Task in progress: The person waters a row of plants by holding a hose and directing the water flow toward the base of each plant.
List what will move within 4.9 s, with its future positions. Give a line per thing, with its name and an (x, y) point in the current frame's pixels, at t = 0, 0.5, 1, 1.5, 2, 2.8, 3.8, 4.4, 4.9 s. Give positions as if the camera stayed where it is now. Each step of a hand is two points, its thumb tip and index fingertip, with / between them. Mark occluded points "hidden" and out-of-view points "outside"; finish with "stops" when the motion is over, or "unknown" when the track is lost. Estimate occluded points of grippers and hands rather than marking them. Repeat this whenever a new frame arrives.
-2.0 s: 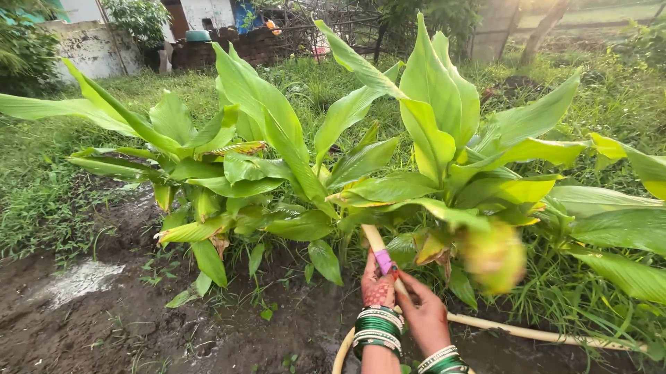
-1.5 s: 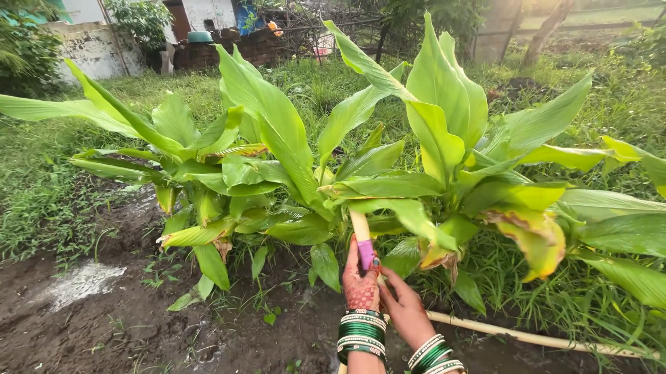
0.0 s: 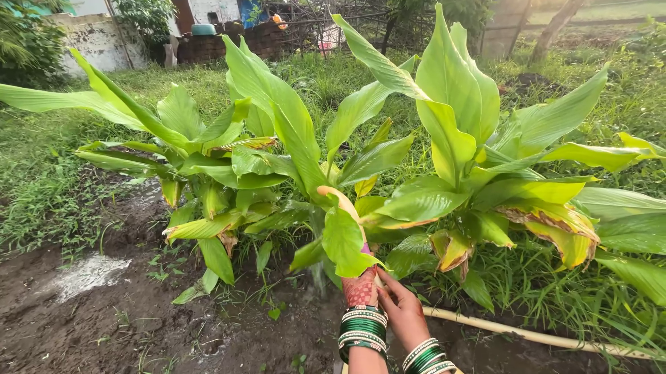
beige garden hose with purple tape: (366, 250) (371, 252) (373, 255) (374, 258) (375, 255) (379, 252) (385, 244) (421, 286) (459, 311)
left hand: (375, 263)/(367, 253) (378, 263)/(374, 257) (380, 264)/(377, 265) (387, 265)/(363, 240) (386, 263)/(366, 235) (389, 260)/(368, 233) (393, 244)/(370, 219) (418, 246)/(395, 219) (446, 257)/(436, 226)
right hand: (377, 292)/(379, 269) (382, 294)/(382, 271) (384, 295)/(384, 278) (387, 295)/(388, 273) (387, 293)/(389, 271) (390, 289)/(390, 267) (363, 205)/(371, 201) (390, 208)/(388, 208) (439, 213)/(446, 203)

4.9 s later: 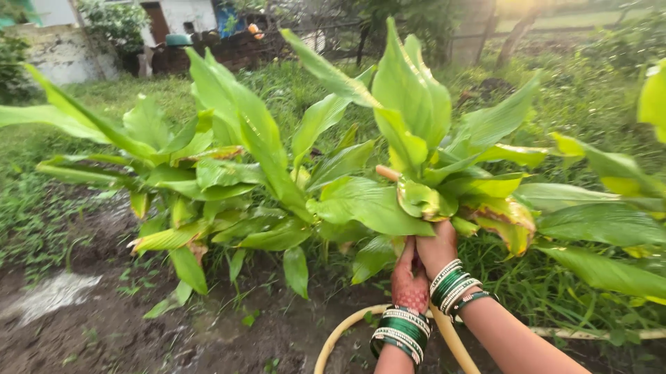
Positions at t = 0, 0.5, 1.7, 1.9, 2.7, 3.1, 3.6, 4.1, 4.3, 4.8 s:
beige garden hose with purple tape: (437, 312) (503, 282) (499, 275) (494, 263) (502, 265) (501, 273) stops
left hand: (423, 259)/(412, 229) (502, 319)/(497, 269) (507, 326)/(492, 270) (499, 319)/(483, 265) (503, 335)/(493, 281) (500, 346)/(492, 285) (500, 345)/(491, 286) stops
right hand: (414, 216)/(421, 206) (504, 215)/(508, 202) (499, 226)/(501, 216) (497, 221)/(497, 214) (504, 222)/(500, 218) (503, 229)/(501, 223) stops

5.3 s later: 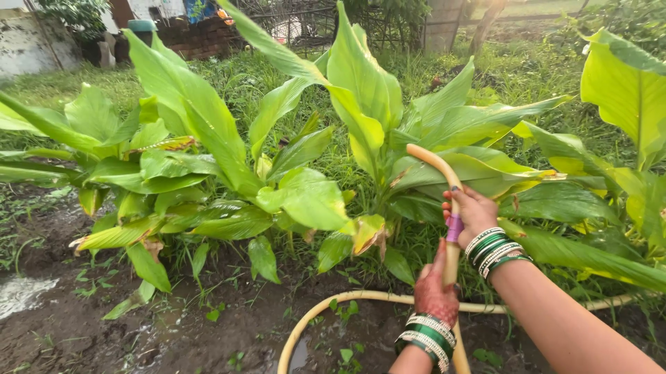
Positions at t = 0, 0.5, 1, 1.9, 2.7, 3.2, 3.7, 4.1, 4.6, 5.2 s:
beige garden hose with purple tape: (455, 229) (455, 194) (423, 174) (404, 68) (401, 120) (431, 156) (511, 101) (548, 119) (610, 125) (629, 144)
left hand: (449, 291)/(442, 238) (443, 244)/(429, 213) (410, 183)/(410, 233) (394, 103)/(417, 143) (398, 126)/(411, 186) (423, 169)/(439, 227) (501, 134)/(491, 177) (537, 157)/(541, 199) (595, 171)/(588, 213) (610, 198)/(606, 241)
right hand: (455, 188)/(453, 184) (462, 140)/(453, 146) (435, 122)/(424, 129) outside (404, 71)/(393, 73) (432, 121)/(417, 122) (528, 41)/(514, 38) (562, 38)/(539, 44) (638, 27)/(607, 37) outside/(630, 53)

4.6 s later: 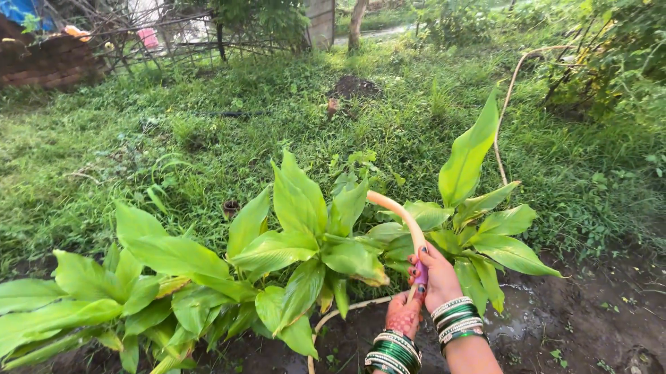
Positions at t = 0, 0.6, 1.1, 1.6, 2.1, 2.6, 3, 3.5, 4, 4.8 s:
beige garden hose with purple tape: (421, 273) (428, 280) (404, 285) (350, 251) (348, 262) (361, 283) (348, 306) (339, 302) (399, 273) (464, 227)
left hand: (421, 287)/(423, 299) (427, 296)/(429, 309) (404, 299)/(406, 315) (356, 271)/(357, 267) (356, 283)/(354, 284) (368, 304)/(369, 305) (356, 325)/(357, 320) (344, 327)/(339, 314) (398, 295)/(390, 284) (464, 239)/(462, 246)
right hand: (421, 249)/(415, 238) (428, 255)/(423, 245) (402, 261)/(396, 249) (345, 228)/(342, 214) (338, 241)/(331, 231) (352, 260)/(345, 252) (344, 285)/(344, 267) (336, 288)/(334, 273) (399, 261)/(395, 249) (466, 203)/(458, 206)

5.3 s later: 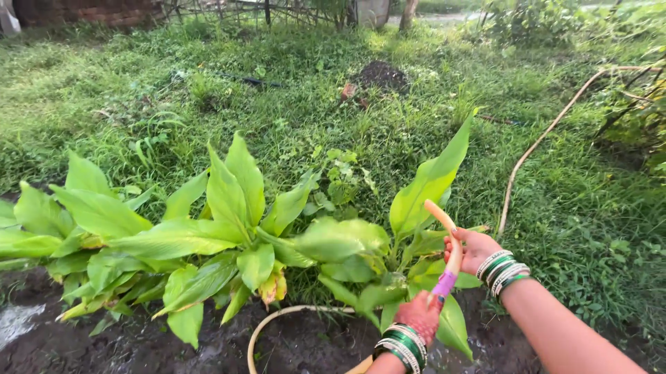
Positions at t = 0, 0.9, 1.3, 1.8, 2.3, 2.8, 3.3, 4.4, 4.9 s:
beige garden hose with purple tape: (444, 285) (472, 264) (490, 312) (493, 345) (478, 357) (447, 335) (426, 321) (409, 258) (379, 242)
left hand: (440, 300)/(430, 305) (470, 288)/(452, 286) (483, 337)/(467, 336) (491, 362)/(467, 364) (475, 371)/outside (445, 351)/(427, 357) (425, 337)/(409, 345) (409, 269)/(401, 275) (378, 253)/(372, 256)
right hand: (454, 230)/(448, 233) (489, 205)/(481, 203) (505, 256)/(497, 255) (508, 290)/(503, 291) (490, 305)/(486, 307) (454, 280)/(451, 278) (427, 261)/(426, 254) (413, 221)/(411, 216) (388, 204)/(385, 200)

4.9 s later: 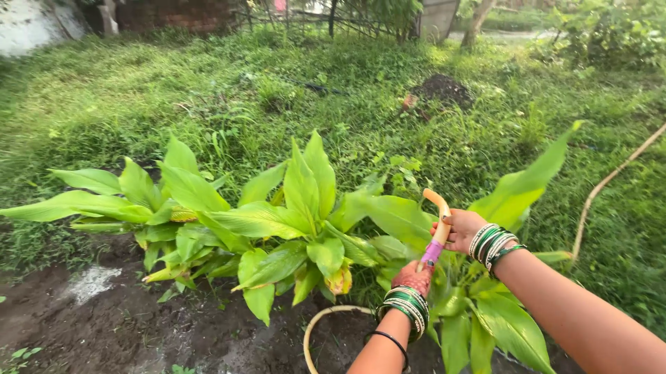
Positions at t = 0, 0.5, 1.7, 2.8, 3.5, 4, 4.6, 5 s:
beige garden hose with purple tape: (432, 252) (378, 219) (358, 253) (359, 262) (367, 239) (370, 241) stops
left hand: (431, 263)/(424, 266) (378, 228)/(377, 237) (361, 264)/(367, 277) (361, 269)/(359, 262) (374, 262)/(360, 235) (377, 264)/(363, 239) stops
right hand: (445, 217)/(441, 213) (379, 185)/(381, 176) (352, 221)/(358, 209) (354, 244)/(366, 218) (363, 222)/(371, 200) (364, 226)/(372, 204) (368, 226)/(377, 205) (369, 223)/(377, 204)

